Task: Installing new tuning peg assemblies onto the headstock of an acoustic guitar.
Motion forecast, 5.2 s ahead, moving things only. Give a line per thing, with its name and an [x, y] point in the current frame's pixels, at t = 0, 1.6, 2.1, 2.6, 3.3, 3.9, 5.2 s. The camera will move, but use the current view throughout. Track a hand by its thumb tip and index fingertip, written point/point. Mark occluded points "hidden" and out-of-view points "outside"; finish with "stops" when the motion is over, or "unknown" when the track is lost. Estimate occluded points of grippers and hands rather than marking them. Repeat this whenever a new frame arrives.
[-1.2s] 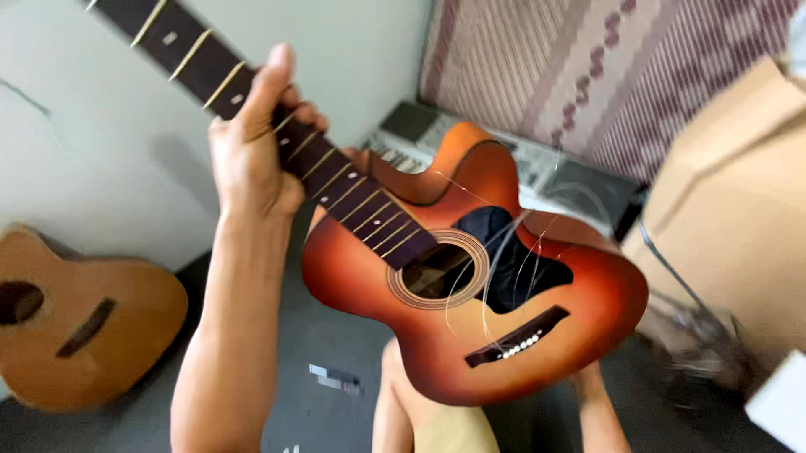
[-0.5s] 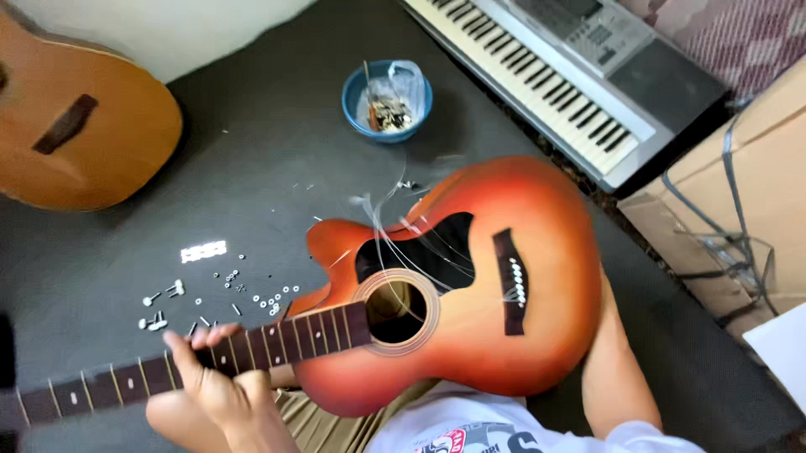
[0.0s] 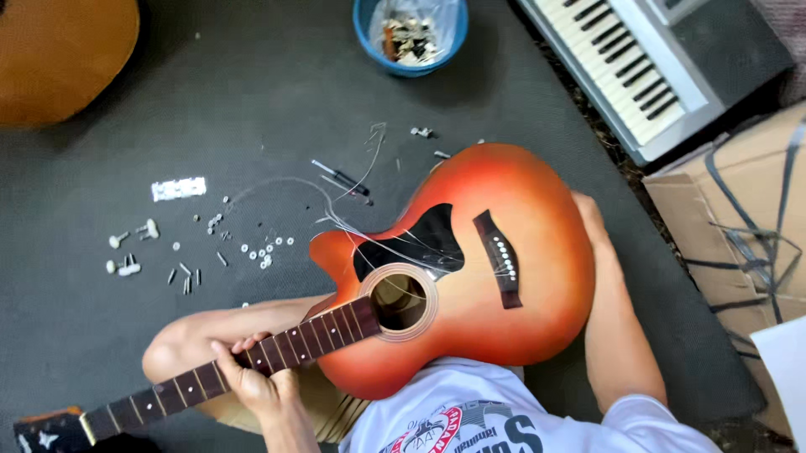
sunburst acoustic guitar: [325, 333] [435, 295] [476, 296] [496, 299] [529, 290] [527, 260] [524, 320]
left hand: [211, 346]/[229, 355] [347, 244]/[356, 261] [408, 233]/[428, 251] [421, 243]/[433, 247] [271, 221]/[282, 215] [267, 224]/[288, 205] [227, 96]/[228, 154]

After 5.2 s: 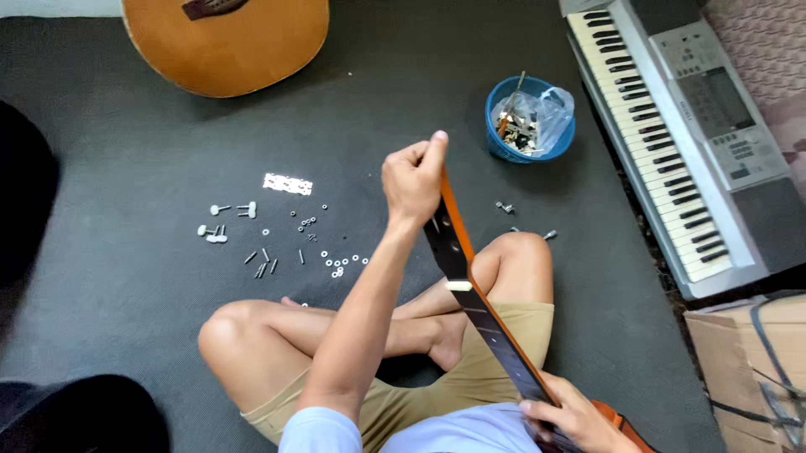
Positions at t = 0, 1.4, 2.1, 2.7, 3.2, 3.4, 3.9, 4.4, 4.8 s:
sunburst acoustic guitar: [548, 415] [560, 408] [537, 385] stops
metal tuner mounting plate: [287, 189] [287, 189] [287, 189] [286, 185] [276, 190] [270, 190] [390, 295] [410, 257] [397, 248]
left hand: [440, 134]/[417, 175] [386, 229]/[391, 203] [374, 236]/[376, 213] [288, 193]/[275, 194] [275, 196]/[273, 203] [264, 193]/[263, 200] [393, 301]/[380, 296] [411, 285]/[393, 269] [296, 243]/[292, 239]
right hand: [518, 407]/[522, 406] [500, 365]/[514, 342] [482, 295]/[505, 305] [464, 244]/[464, 251] [459, 239]/[459, 242] [463, 242]/[462, 244] [443, 297]/[438, 289] [416, 276]/[419, 267] [407, 273]/[410, 262]

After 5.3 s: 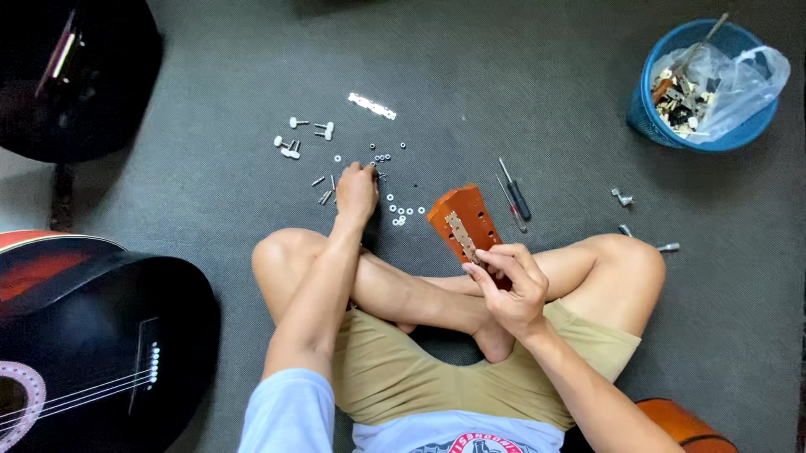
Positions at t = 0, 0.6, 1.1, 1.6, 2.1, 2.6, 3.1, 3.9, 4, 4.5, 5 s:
sunburst acoustic guitar: [579, 390] [578, 399] [580, 404] [581, 411] [587, 416] [597, 427] [598, 427] [591, 419] stops
metal tuner mounting plate: [462, 238] [466, 244] [464, 249] [468, 252] [467, 251] [464, 252] [468, 253] [470, 258] stops
small red-handled screwdriver: [511, 205] [511, 205] [511, 205] [508, 202] [517, 198] [493, 258] [492, 258] hidden hidden hidden [490, 255]
left hand: [373, 180]/[373, 177] [376, 177]/[369, 175] [450, 253]/[450, 250] [454, 247]/[452, 243] [453, 246]/[453, 243] [452, 248]/[453, 245] [455, 247]/[459, 246] [456, 248]/[462, 249] [457, 249]/[462, 248] stops
right hand: [469, 263]/[477, 252] [471, 265]/[476, 255] [468, 271]/[473, 260] [523, 198]/[529, 189] [520, 204]/[523, 199] [521, 269]/[500, 264] [520, 267]/[496, 263] [519, 269]/[487, 258] [507, 266]/[482, 261] [493, 255]/[483, 253] [478, 255]/[478, 250]

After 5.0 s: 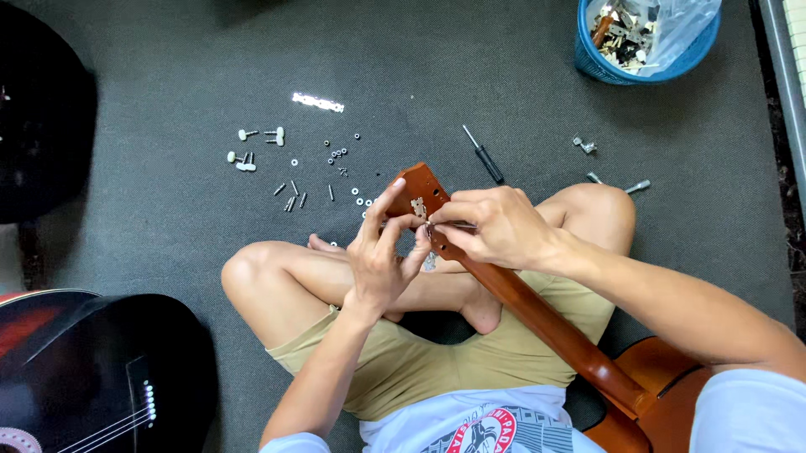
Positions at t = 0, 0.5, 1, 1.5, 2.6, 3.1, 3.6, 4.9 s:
sunburst acoustic guitar: [596, 367] [597, 367] [596, 367] [590, 366] [556, 368] [565, 365] [567, 367] [545, 372]
left hand: [419, 224]/[419, 224] [416, 223]/[420, 221] [419, 223]/[421, 219] [431, 233]/[401, 209] [419, 233]/[416, 217] [429, 230]/[427, 216] [432, 232]/[429, 217] [434, 238]/[417, 217]
right hand: [438, 229]/[438, 224] [442, 226]/[433, 225] [435, 225]/[430, 222] [433, 224]/[428, 223] [414, 221]/[428, 228] [420, 220]/[431, 227] [419, 222]/[431, 225] [413, 222]/[420, 225]

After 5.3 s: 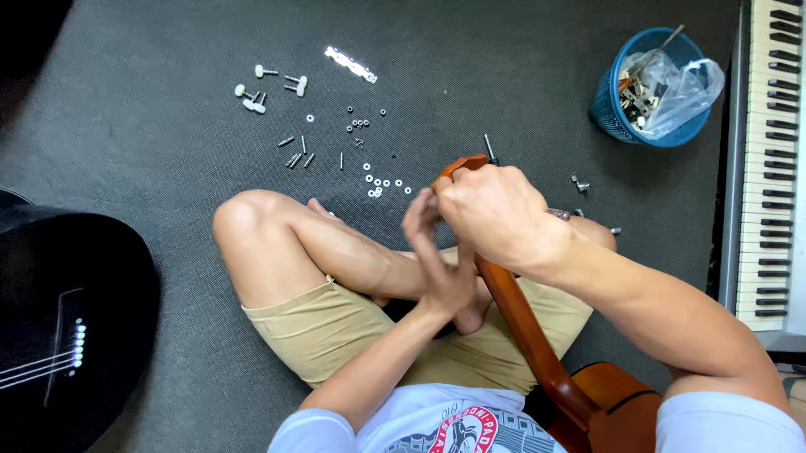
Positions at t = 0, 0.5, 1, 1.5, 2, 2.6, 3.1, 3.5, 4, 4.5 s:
sunburst acoustic guitar: [550, 374] [568, 388] [565, 384] [568, 385] [569, 388] [574, 378] [581, 381] [573, 381] [561, 380] [571, 382]
small red-handled screwdriver: hidden hidden hidden hidden [499, 208] [512, 222] [512, 222] [504, 225] stops
left hand: [468, 229]/[422, 197] [466, 207]/[442, 195] [455, 205]/[435, 195] [452, 204]/[442, 199] [457, 198]/[457, 198] [454, 218]/[419, 190] [455, 211]/[437, 184] [456, 209]/[450, 195] [467, 241]/[455, 213] [458, 228]/[423, 186]
right hand: [468, 205]/[462, 201] [451, 189]/[443, 185] [437, 187]/[437, 178] [433, 182]/[429, 171] [519, 211]/[510, 210] [537, 232]/[516, 230] [523, 228]/[519, 217] [505, 236]/[509, 219] [508, 239]/[518, 231] [510, 238]/[521, 234]

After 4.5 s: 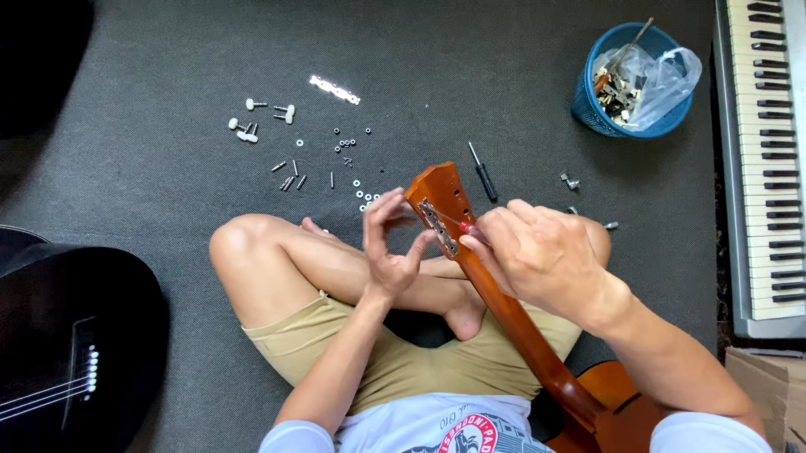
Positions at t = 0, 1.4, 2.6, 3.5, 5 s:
sunburst acoustic guitar: [554, 376] [550, 365] [531, 371] [529, 377] [535, 374]
metal tuner mounting plate: [438, 228] [460, 215] [444, 235] stops
small red-handled screwdriver: [466, 226] [489, 208] [470, 227] [465, 231] [475, 227]
left hand: [435, 233]/[398, 195] [433, 125]/[448, 178] [427, 162]/[435, 213] [442, 173]/[431, 198] [441, 169]/[431, 195]
right hand: [475, 236]/[487, 232] [509, 220]/[512, 215] [480, 242]/[495, 244] [478, 247]/[486, 246] [492, 236]/[497, 237]

